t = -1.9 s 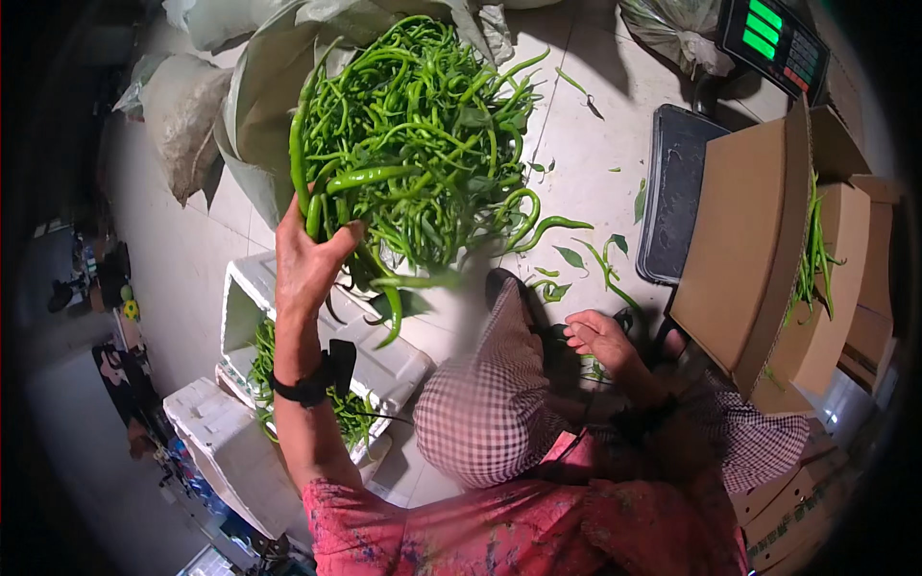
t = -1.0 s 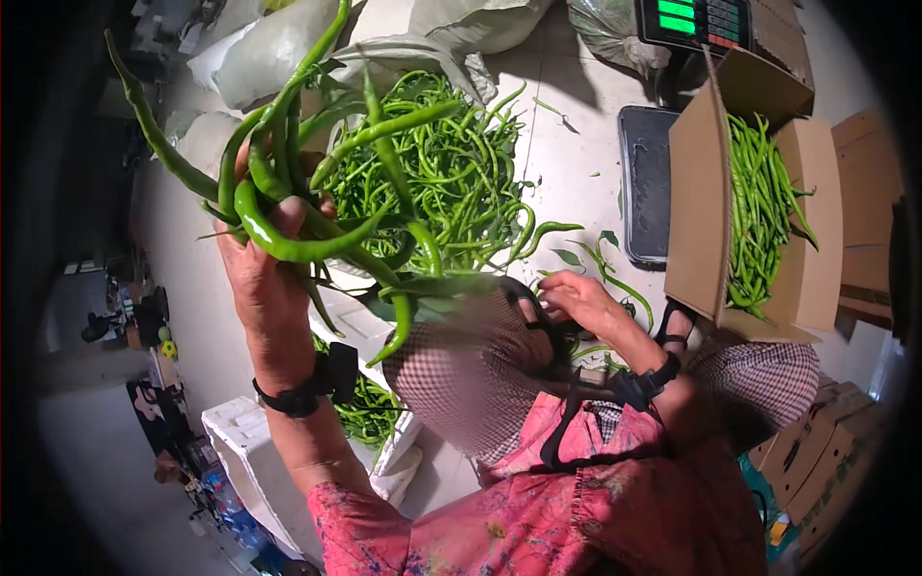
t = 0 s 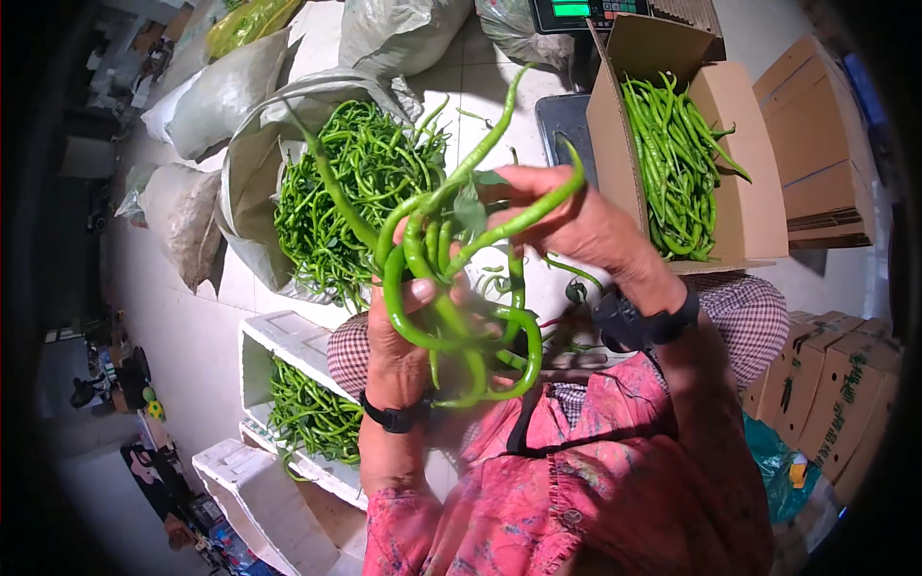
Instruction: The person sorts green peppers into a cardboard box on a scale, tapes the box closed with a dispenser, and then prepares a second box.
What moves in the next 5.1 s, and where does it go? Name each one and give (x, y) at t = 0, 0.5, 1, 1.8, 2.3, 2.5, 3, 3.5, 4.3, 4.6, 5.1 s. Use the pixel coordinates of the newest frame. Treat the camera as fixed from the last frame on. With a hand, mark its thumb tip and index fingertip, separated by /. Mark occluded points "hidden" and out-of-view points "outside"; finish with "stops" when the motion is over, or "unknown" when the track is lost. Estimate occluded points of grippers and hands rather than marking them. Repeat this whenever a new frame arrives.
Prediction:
bunch of green peppers: (435, 262) (429, 260) (416, 248) (406, 238) (425, 236) (398, 238) (414, 242) (396, 246) (399, 256) (410, 252) (432, 256)
long green pepper: hidden hidden hidden hidden hidden hidden (525, 295) (624, 280) (786, 225) (732, 243) (683, 238)
left hand: (428, 290)/(422, 218) (423, 254)/(410, 211) (404, 234)/(393, 211) (423, 232)/(400, 215) (437, 236)/(406, 213) (390, 234)/(379, 214) (375, 239)/(382, 215) (357, 245)/(366, 220) (354, 256)/(370, 221) (370, 252)/(386, 217) (393, 248)/(406, 222)
right hand: (497, 225)/(465, 201) (594, 258)/(602, 253) (514, 369)/(489, 357) (482, 282)/(463, 277) (495, 306)/(477, 272) (501, 399)/(480, 389) (528, 298)/(529, 261) (619, 270)/(603, 272) (801, 201)/(788, 200) (749, 206)/(742, 213) (743, 241)/(733, 218)

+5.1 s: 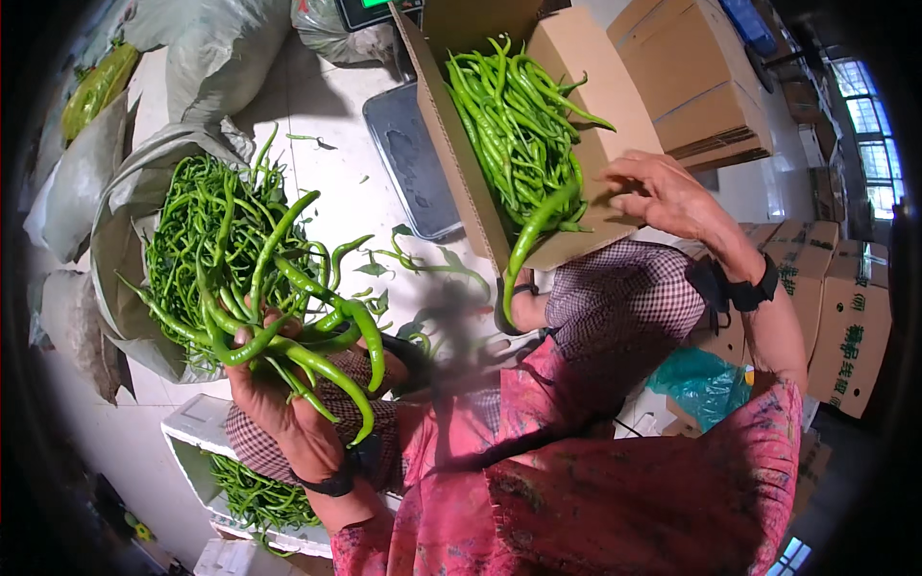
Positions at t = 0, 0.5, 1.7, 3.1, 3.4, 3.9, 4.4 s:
bunch of green peppers: (274, 331) (282, 324) (277, 338) (305, 324) (277, 329) (252, 341) (268, 335)
long green pepper: (547, 216) (541, 202) (572, 219) stops
pair of green peppers: hidden hidden hidden (426, 314) (422, 306) (511, 253) (619, 125)
left hand: (232, 340)/(239, 302) (240, 337)/(251, 296) (256, 381)/(235, 296) (281, 325)/(266, 263) (252, 329)/(230, 270) (219, 358)/(229, 305) (252, 342)/(245, 290)
right hand: (621, 201)/(603, 178) (564, 195)/(541, 178) (467, 280)/(447, 244) (419, 307)/(409, 296) (444, 293)/(423, 275) (526, 249)/(503, 253) (617, 140)/(600, 109)

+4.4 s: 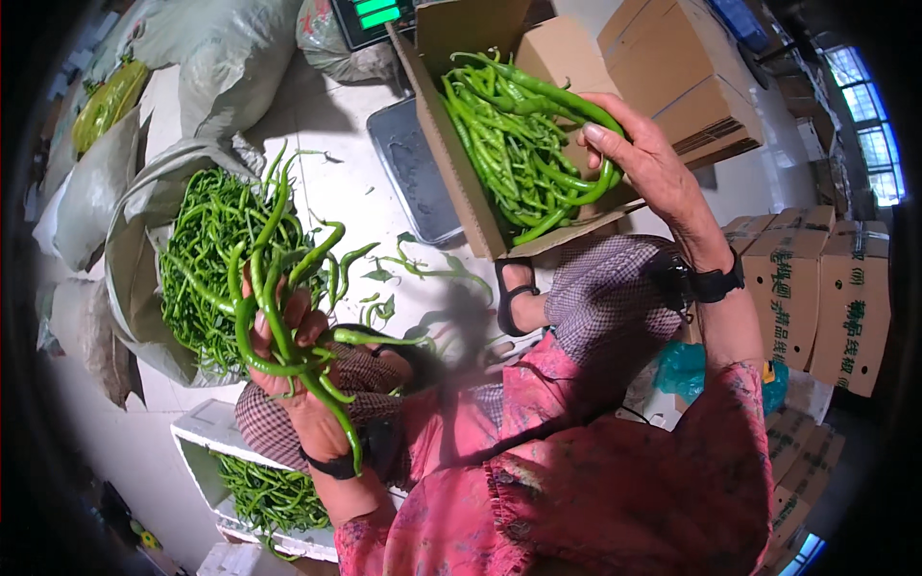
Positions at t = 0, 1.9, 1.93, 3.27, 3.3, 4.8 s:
bunch of green peppers: (277, 317) (307, 294) (306, 294) (319, 300) stops
pair of green peppers: (583, 115) (563, 214) (562, 215) (550, 218) stops
small bundle of green peppers: hidden hidden hidden (395, 295) (400, 294) (430, 239)
left hand: (261, 321)/(257, 276) (298, 307)/(282, 249) (298, 308)/(283, 248) (342, 303)/(310, 258) (342, 306)/(310, 259) (332, 295)/(322, 257)
right hand: (586, 131)/(572, 106) (607, 204)/(568, 189) (607, 208)/(569, 195) (394, 266)/(382, 272) (413, 250)/(395, 258) (430, 233)/(407, 220)

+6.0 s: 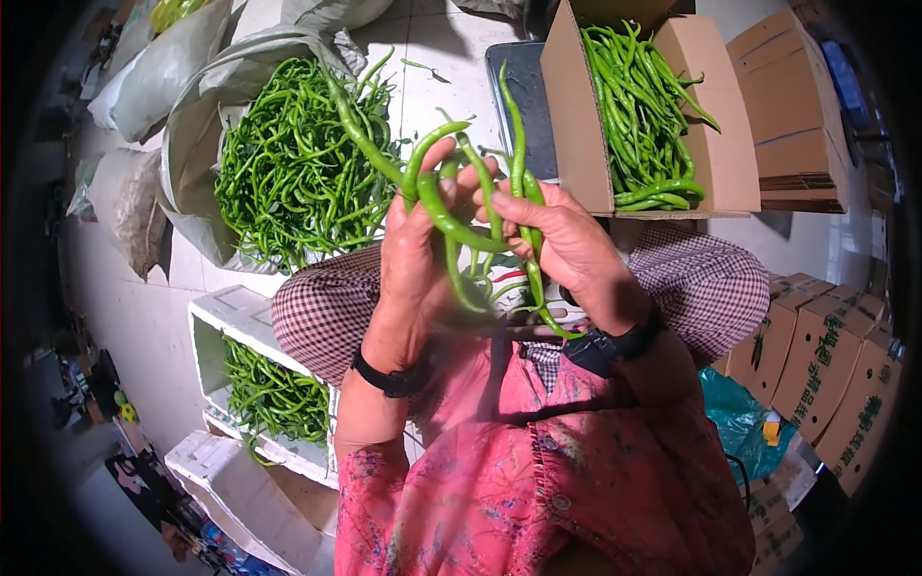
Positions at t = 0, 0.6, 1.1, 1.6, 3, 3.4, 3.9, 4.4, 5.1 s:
bunch of green peppers: (435, 202) (538, 251) (435, 198) (446, 188) (452, 221) (440, 250) (513, 213) (532, 176) (694, 183)
small bundle of green peppers: (524, 209) (537, 185) (562, 193) (555, 186) (658, 265) (624, 267) (574, 257) (675, 233) (732, 184)
left hand: (445, 181)/(451, 144) (539, 272)/(562, 251) (440, 208)/(447, 161) (462, 197)/(462, 170) (408, 209)/(446, 167) (415, 214)/(457, 198) (506, 202)/(524, 206) (558, 175)/(549, 162) (729, 171)/(689, 118)
right hand: (498, 195)/(479, 195) (537, 190)/(511, 180) (555, 155)/(532, 155) (535, 176)/(520, 158) (694, 293)/(626, 301) (621, 321)/(592, 285) (559, 294)/(536, 252) (655, 247)/(632, 222) (745, 174)/(723, 138)

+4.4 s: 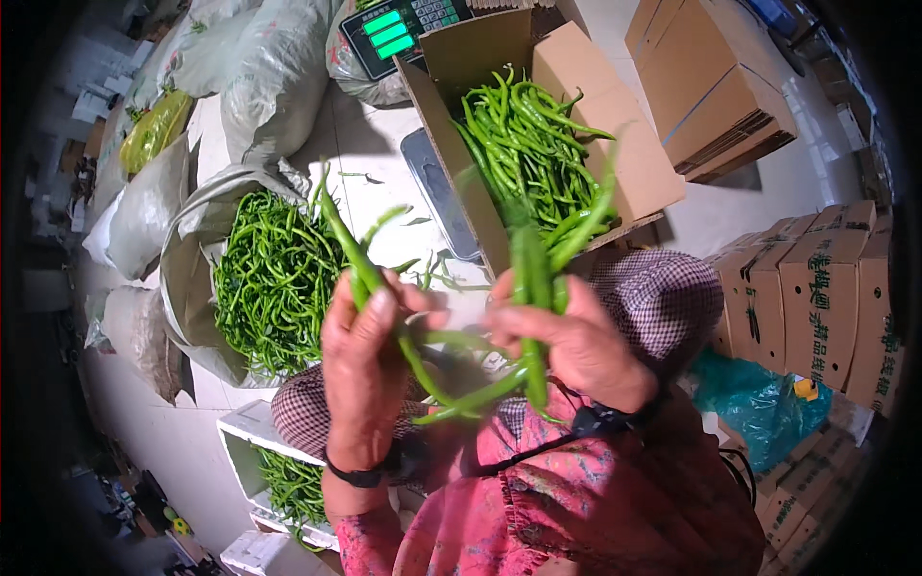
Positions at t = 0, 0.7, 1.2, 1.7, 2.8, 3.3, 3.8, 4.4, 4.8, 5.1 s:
bunch of green peppers: (377, 295) (550, 228) (541, 228) (527, 224) (445, 161) (452, 144) (490, 143) stops
small bundle of green peppers: (536, 288) (607, 203) (579, 204) (597, 215) (606, 226) (605, 226) (613, 212) (601, 245) (606, 212) (620, 117)
left hand: (386, 292)/(393, 276) (583, 198)/(547, 156) (557, 227)/(545, 185) (544, 224)/(559, 177) (413, 155)/(488, 101) (466, 106)/(476, 102) (610, 237)/(596, 195) (599, 271)/(583, 262) (615, 251)/(603, 233) (602, 287)/(588, 226)
right hand: (505, 313)/(495, 292) (613, 187)/(586, 159) (572, 194)/(546, 180) (586, 176)/(564, 180) (590, 214)/(570, 211) (599, 207)/(575, 197) (608, 199)/(580, 176) (623, 183)/(599, 172) (600, 214)/(583, 189) (615, 94)/(590, 83)

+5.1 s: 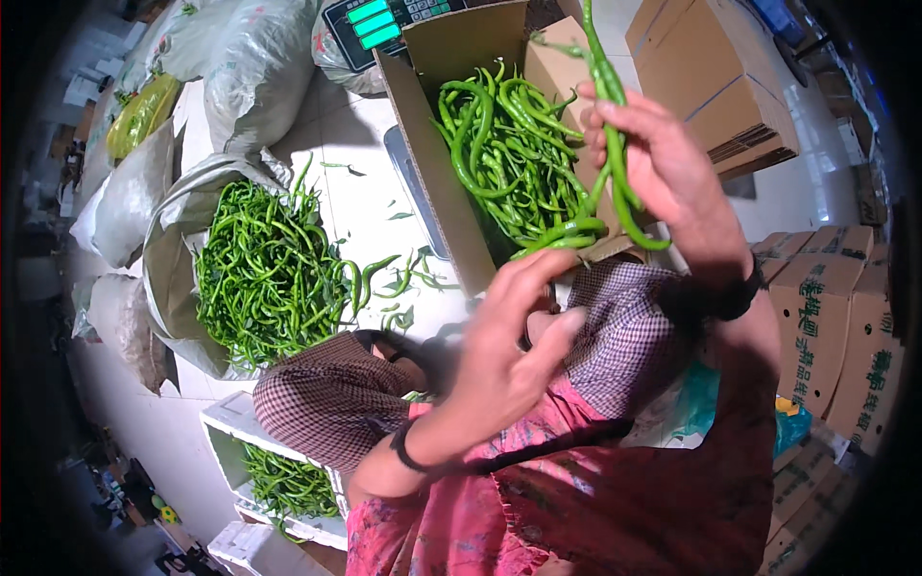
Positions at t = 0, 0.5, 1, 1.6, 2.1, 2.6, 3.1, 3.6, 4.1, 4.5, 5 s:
small bundle of green peppers: (611, 130) (553, 147) hidden hidden hidden hidden hidden hidden hidden hidden hidden
curved green pepper: hidden hidden (498, 59) (530, 105) (460, 177) (403, 213) (381, 220) (512, 180) (483, 179) hidden hidden
left hand: (577, 318)/(567, 254) (468, 335)/(473, 313) (469, 332)/(474, 316) (448, 332)/(454, 310) (448, 343)/(456, 319) (421, 327)/(457, 336) (427, 332)/(461, 344) (274, 405)/(288, 384) (273, 351)/(276, 340) (380, 309)/(378, 301) (376, 302)/(364, 288)
right hand: (608, 104)/(580, 89) (550, 113)/(550, 120) (497, 64)/(513, 77) (537, 84)/(521, 98) (442, 163)/(457, 164) (369, 252)/(405, 238) (353, 252)/(379, 238) (509, 214)/(515, 213) (516, 222)/(530, 212) (447, 344)/(450, 337) (491, 299)/(490, 291)

